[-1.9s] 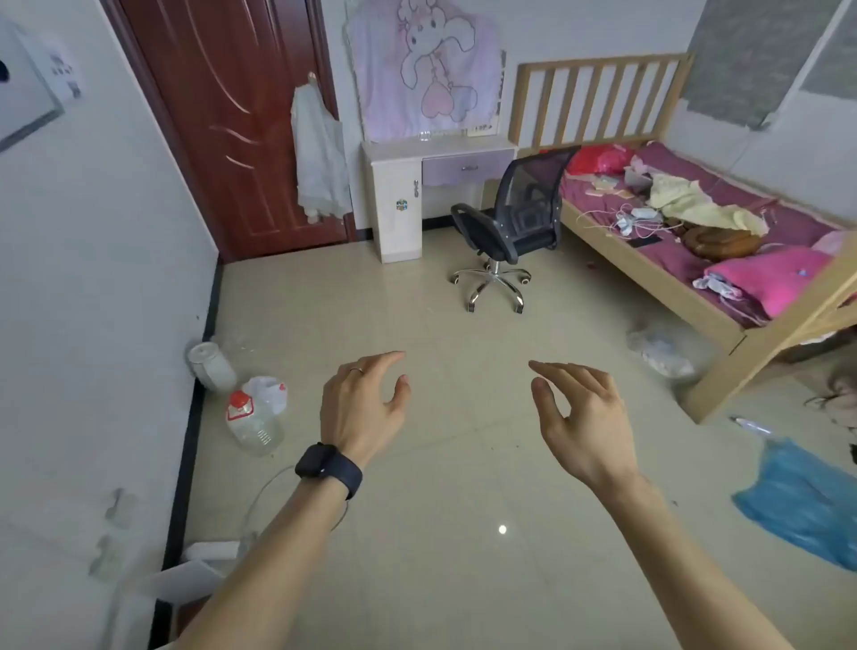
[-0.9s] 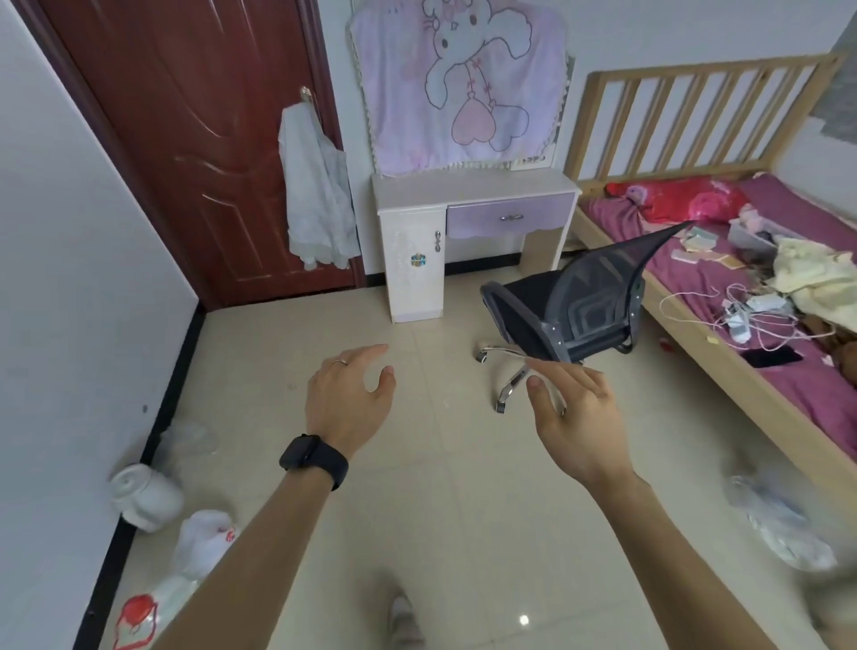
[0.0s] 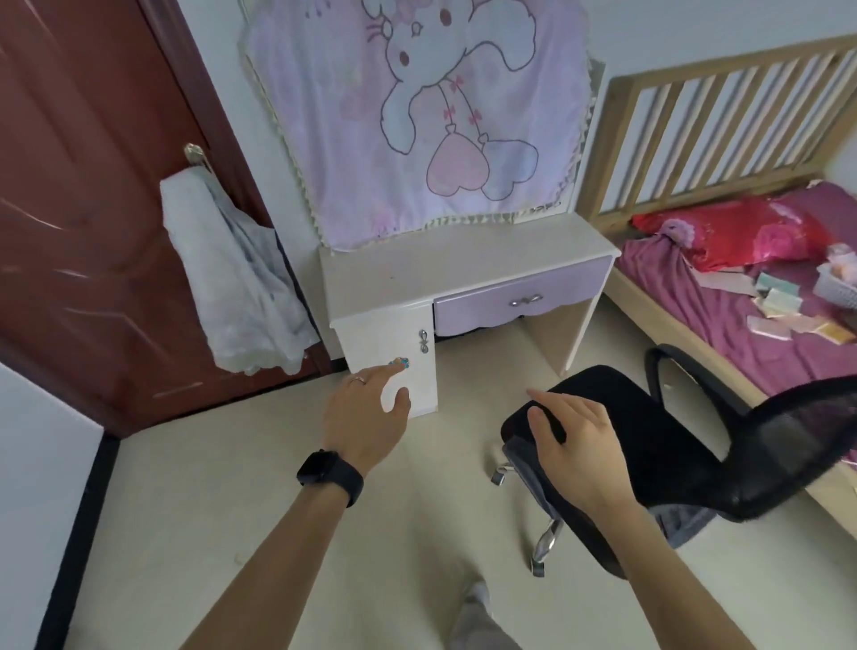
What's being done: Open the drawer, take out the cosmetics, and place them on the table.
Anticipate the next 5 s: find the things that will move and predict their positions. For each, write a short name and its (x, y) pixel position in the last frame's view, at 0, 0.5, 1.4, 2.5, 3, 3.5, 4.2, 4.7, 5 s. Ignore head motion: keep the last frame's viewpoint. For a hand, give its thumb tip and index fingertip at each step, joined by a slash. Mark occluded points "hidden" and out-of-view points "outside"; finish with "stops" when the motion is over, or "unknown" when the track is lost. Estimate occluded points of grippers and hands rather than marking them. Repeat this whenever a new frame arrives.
lavender-front drawer: (524, 298) (524, 298) (524, 298) (531, 318) (532, 328) (531, 340) stops
left hand: (400, 390)/(402, 365) (423, 269)/(422, 259) (471, 271)/(473, 258) (468, 277)/(471, 266) (467, 277)/(470, 266) (467, 277)/(470, 267) (468, 276)/(470, 267) (473, 294)/(476, 293) (475, 323)/(490, 311)
right hand: (537, 415)/(529, 396) (507, 284)/(503, 280) (513, 266)/(511, 290) (520, 303)/(525, 317) (514, 317)/(533, 316) (521, 334)/(534, 335) (517, 328)/(538, 331) (520, 306)/(547, 324) (526, 316)/(549, 324)

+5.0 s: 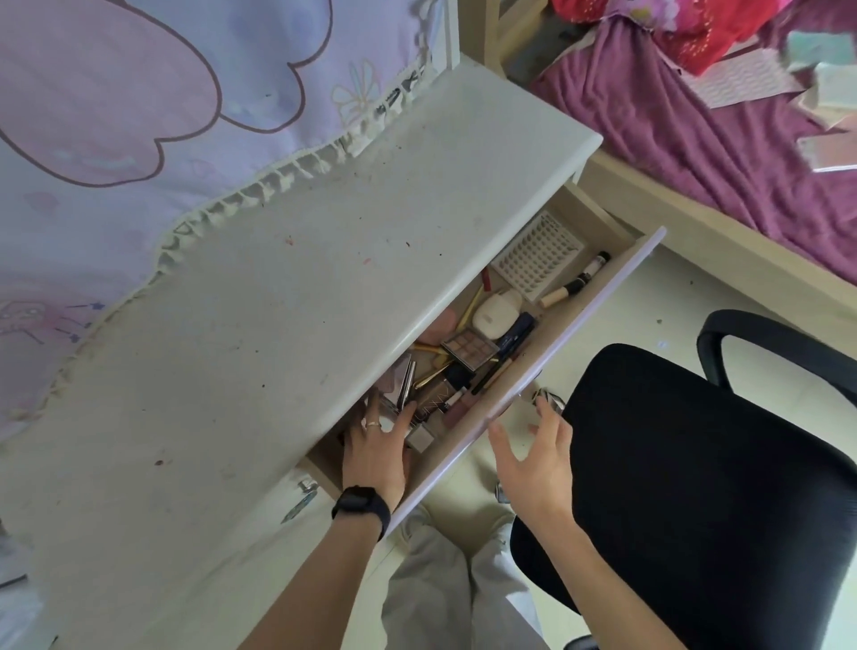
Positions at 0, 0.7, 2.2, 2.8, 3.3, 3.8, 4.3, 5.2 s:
square silver compact: (383, 421) (357, 475) (194, 443) (76, 444) (51, 437) (53, 437) (44, 444) (44, 444)
mauve rectangular makeup case: (398, 379) (383, 396) (247, 398) (81, 390) (91, 381) stops
left hand: (392, 444)/(409, 397) (358, 501)/(364, 453) (201, 451)/(205, 428) (73, 459)/(54, 411) (63, 452)/(47, 433) (58, 458)/(43, 433) (199, 475)/(187, 436) (431, 392)/(435, 366)
right hand: (493, 424)/(536, 397) (396, 414)/(402, 364) (235, 425)/(302, 404) (51, 421)/(108, 352) (120, 382)/(121, 345) (123, 377)/(120, 349) (250, 453)/(251, 425) (454, 366)/(487, 348)

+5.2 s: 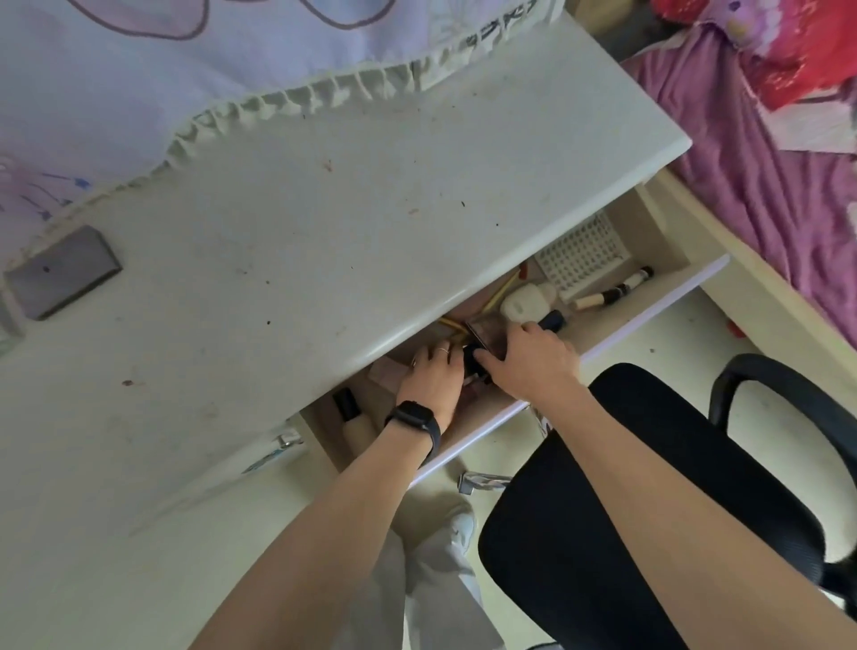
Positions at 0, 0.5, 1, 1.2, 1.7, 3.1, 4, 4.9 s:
square foundation bottle with black cap: (469, 362) (461, 372) (227, 263) (160, 203) (166, 134) (173, 141) stops
nine-shade eyeshadow palette: (489, 332) (508, 333) (425, 343) (366, 314) (340, 301) (159, 385) (10, 406) outside
left hand: (442, 371)/(450, 344) (453, 393)/(446, 351) (277, 290)/(231, 247) (206, 221)/(158, 189) (201, 154)/(157, 126) (140, 420)/(107, 352) (18, 456)/outside (390, 414)/(398, 389)
right hand: (476, 349)/(511, 337) (516, 335)/(520, 346) (413, 357)/(413, 333) (364, 333)/(350, 299) (357, 333)/(340, 289) (146, 367)/(138, 369) (201, 348)/(201, 329) (442, 425)/(443, 414)

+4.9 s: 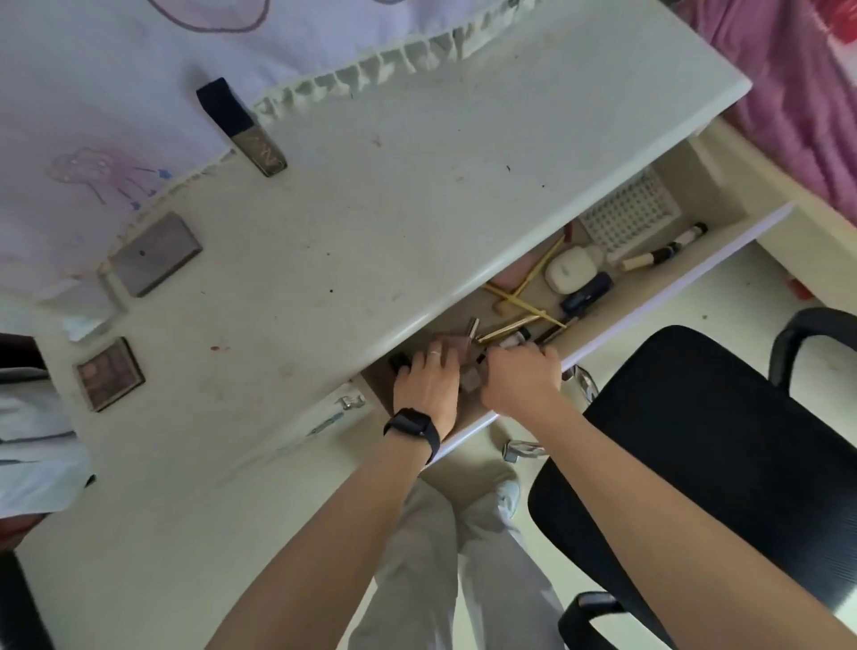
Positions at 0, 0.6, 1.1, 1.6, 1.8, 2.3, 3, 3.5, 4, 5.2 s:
small pink blush compact: (453, 348) (441, 378) (312, 370) (190, 339) (174, 330) (166, 336) stops
small clear square case: (470, 379) hidden hidden (372, 369) (285, 338) (211, 308) (198, 300) stops
beige foundation bottle with round cap: (400, 365) (400, 365) (400, 365) (400, 365) (400, 365) (400, 365) (400, 365) (400, 365) (398, 366) (327, 274)
left hand: (443, 375)/(449, 353) (448, 383)/(440, 351) (329, 394)/(288, 353) (213, 348)/(194, 334) (193, 343)/(175, 336) (160, 359)/(152, 344) (172, 374)/(160, 341) (415, 419)/(422, 395) (439, 393)/(394, 343) (371, 288)/(317, 238)
right hand: (493, 384)/(493, 375) (476, 370)/(484, 360) (447, 378)/(476, 371) (346, 393)/(362, 353) (264, 365)/(281, 316) (221, 323)/(203, 290) (210, 321)/(208, 274) (490, 407)/(482, 395) (507, 386)/(507, 403) (559, 260)/(590, 261)

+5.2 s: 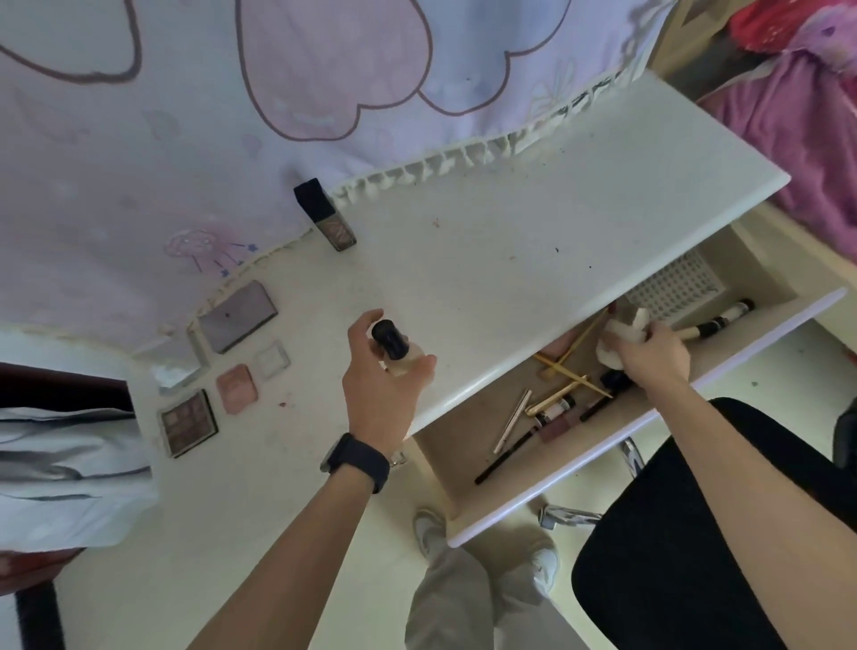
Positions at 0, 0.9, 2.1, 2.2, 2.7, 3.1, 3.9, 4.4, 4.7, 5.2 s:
beige foundation bottle with round cap: (396, 348) (348, 255) (348, 247) stops
white bottle with clear cap: (621, 339) (420, 292) (367, 293) stops
silver pen and black makeup pencil: (512, 428) (512, 428) (512, 428) (512, 428) (512, 428) (517, 418) (489, 421) (498, 403) (464, 325) (431, 233)
gold tube and small black-and-white tube: (553, 403) (553, 403) (553, 403) (553, 403) (553, 403) (542, 409) (531, 410) (538, 390) (588, 365) (507, 246)
left hand: (432, 360)/(388, 315) (371, 273)/(339, 253) (352, 325)/(344, 302) (377, 359)/(373, 338) (520, 450)/(503, 421) (493, 431)/(491, 425) (488, 436)/(481, 429) (504, 420)/(499, 410) (474, 320)/(462, 317) (438, 227)/(418, 231)
right hand: (605, 333)/(635, 334) (416, 315)/(420, 284) (438, 349)/(439, 315) (479, 399)/(477, 374) (568, 454)/(561, 458) (554, 422)/(548, 387) (542, 399)/(536, 392) (550, 395)/(542, 379) (572, 362)/(575, 365) (484, 233)/(492, 231)

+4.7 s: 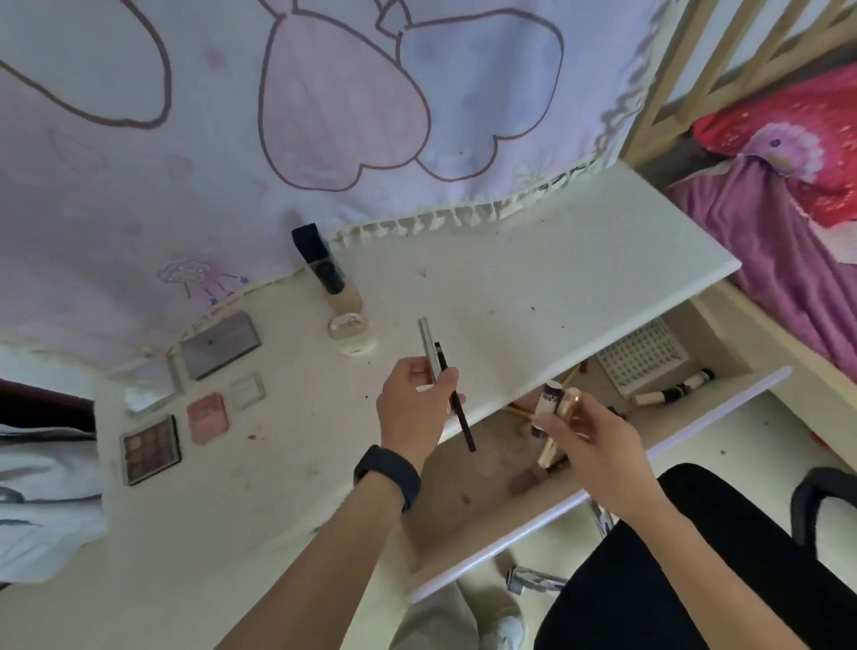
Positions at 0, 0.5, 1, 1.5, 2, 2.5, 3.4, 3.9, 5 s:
silver pen and black makeup pencil: (439, 371) (416, 277) (391, 262) (387, 261) (382, 277) stops
gold tube and small black-and-white tube: (554, 420) (486, 300) (417, 272) (410, 261) stops
pink lip gloss and thin dark brush: (528, 480) (528, 480) (528, 480) (528, 480) (528, 480) (528, 480) (538, 472) (499, 488) (478, 443)
left hand: (449, 367)/(438, 364) (424, 277)/(405, 279) (402, 291)/(376, 278) (403, 282)/(386, 277) (437, 291)/(424, 271) (505, 487)/(513, 462) (543, 472)/(538, 469) (488, 492)/(489, 493) (477, 436)/(487, 454)
right hand: (539, 416)/(542, 419) (465, 287)/(473, 285) (418, 281)/(427, 251) (423, 269)/(414, 257) (498, 306)/(483, 286) (583, 471)/(577, 475) (577, 471)/(574, 478) (608, 429)/(593, 417) (582, 399)/(582, 396)

